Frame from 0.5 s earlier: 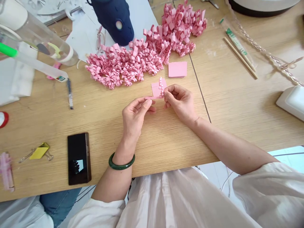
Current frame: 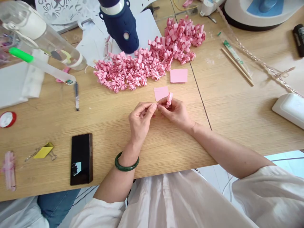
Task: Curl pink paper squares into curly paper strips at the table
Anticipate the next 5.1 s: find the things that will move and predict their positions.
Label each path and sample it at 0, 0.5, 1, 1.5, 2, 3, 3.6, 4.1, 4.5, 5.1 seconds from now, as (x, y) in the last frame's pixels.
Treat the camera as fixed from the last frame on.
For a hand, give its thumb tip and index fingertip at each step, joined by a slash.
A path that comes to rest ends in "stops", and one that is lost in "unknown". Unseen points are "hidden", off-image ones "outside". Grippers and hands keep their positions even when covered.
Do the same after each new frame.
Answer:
right hand: (153, 108)/(157, 107) (157, 104)/(161, 106) (158, 104)/(161, 107) (158, 104)/(161, 106) (157, 105)/(160, 106) (158, 104)/(161, 105) (156, 106)/(160, 106) (154, 107)/(159, 107) (155, 108)/(158, 109) (157, 102)/(161, 104)

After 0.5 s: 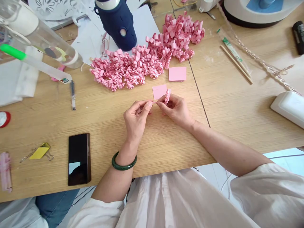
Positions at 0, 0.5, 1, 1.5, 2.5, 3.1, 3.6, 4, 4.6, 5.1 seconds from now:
left hand: (152, 102)/(152, 103) (153, 103)/(154, 103) (152, 101)/(153, 103) (155, 106)/(155, 107) (156, 104)/(156, 105) (158, 105)/(156, 107) (156, 105)/(154, 108) (153, 106)/(152, 108) (153, 104)/(155, 101) (155, 104)/(158, 103)

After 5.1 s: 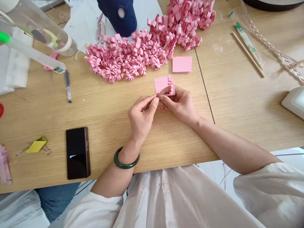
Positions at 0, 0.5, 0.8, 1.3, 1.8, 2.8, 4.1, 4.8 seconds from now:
curly pink paper strip: (171, 87) (168, 86) (169, 87) (164, 87) (163, 87) (166, 86) (154, 107) (160, 113)
left hand: (158, 98)/(161, 97) (157, 97)/(156, 101) (157, 97)/(158, 100) (158, 101)/(159, 103) (159, 97)/(160, 102) (157, 97)/(156, 101) (152, 96)/(149, 98) (161, 100)/(159, 101)
right hand: (156, 96)/(160, 98) (157, 96)/(159, 97) (156, 95)/(161, 98) (156, 94)/(162, 98) (157, 93)/(163, 97) (158, 91)/(164, 96) (152, 103)/(154, 99) (157, 98)/(159, 99)

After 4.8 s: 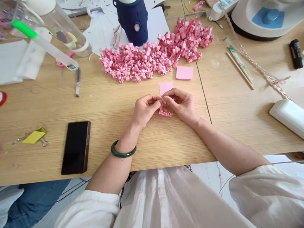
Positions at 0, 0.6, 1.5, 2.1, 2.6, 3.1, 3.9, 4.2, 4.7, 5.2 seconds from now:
curly pink paper strip: (164, 112) (163, 112) (164, 111) (162, 108) (163, 102) (163, 100) (173, 99) stops
right hand: (162, 97)/(163, 100) (162, 95)/(163, 100) (163, 95)/(163, 97) (158, 102)/(160, 100) (157, 101)/(161, 102) (161, 97)/(163, 100) (160, 96)/(166, 101) (160, 97)/(166, 102) (161, 98)/(165, 102) (158, 97)/(166, 102)

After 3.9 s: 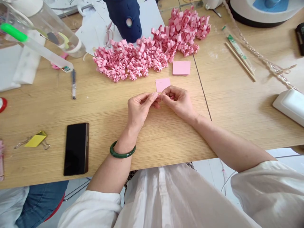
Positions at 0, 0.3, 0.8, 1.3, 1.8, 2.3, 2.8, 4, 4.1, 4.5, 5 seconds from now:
right hand: (155, 93)/(163, 98) (156, 94)/(163, 99) (157, 96)/(161, 99) (154, 95)/(162, 99) (155, 95)/(161, 99) (157, 96)/(161, 99) (160, 95)/(162, 98) (160, 97)/(160, 98) stops

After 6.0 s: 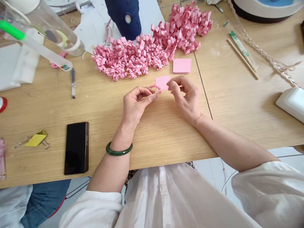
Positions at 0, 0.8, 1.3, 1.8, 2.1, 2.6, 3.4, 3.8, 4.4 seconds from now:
curly pink paper strip: (157, 89) (161, 86) (160, 86) (159, 87) (163, 83) stops
left hand: (159, 94)/(151, 96) (158, 95)/(149, 95) (157, 95)/(147, 90) (158, 95)/(149, 89) (146, 84)/(151, 86) (158, 94)/(157, 87) (150, 86)/(153, 84) (156, 90)/(157, 90) (155, 88)/(157, 92)
right hand: (169, 81)/(167, 89) (159, 87)/(163, 93) (159, 89)/(162, 93) (158, 89)/(162, 94) (161, 85)/(165, 92) stops

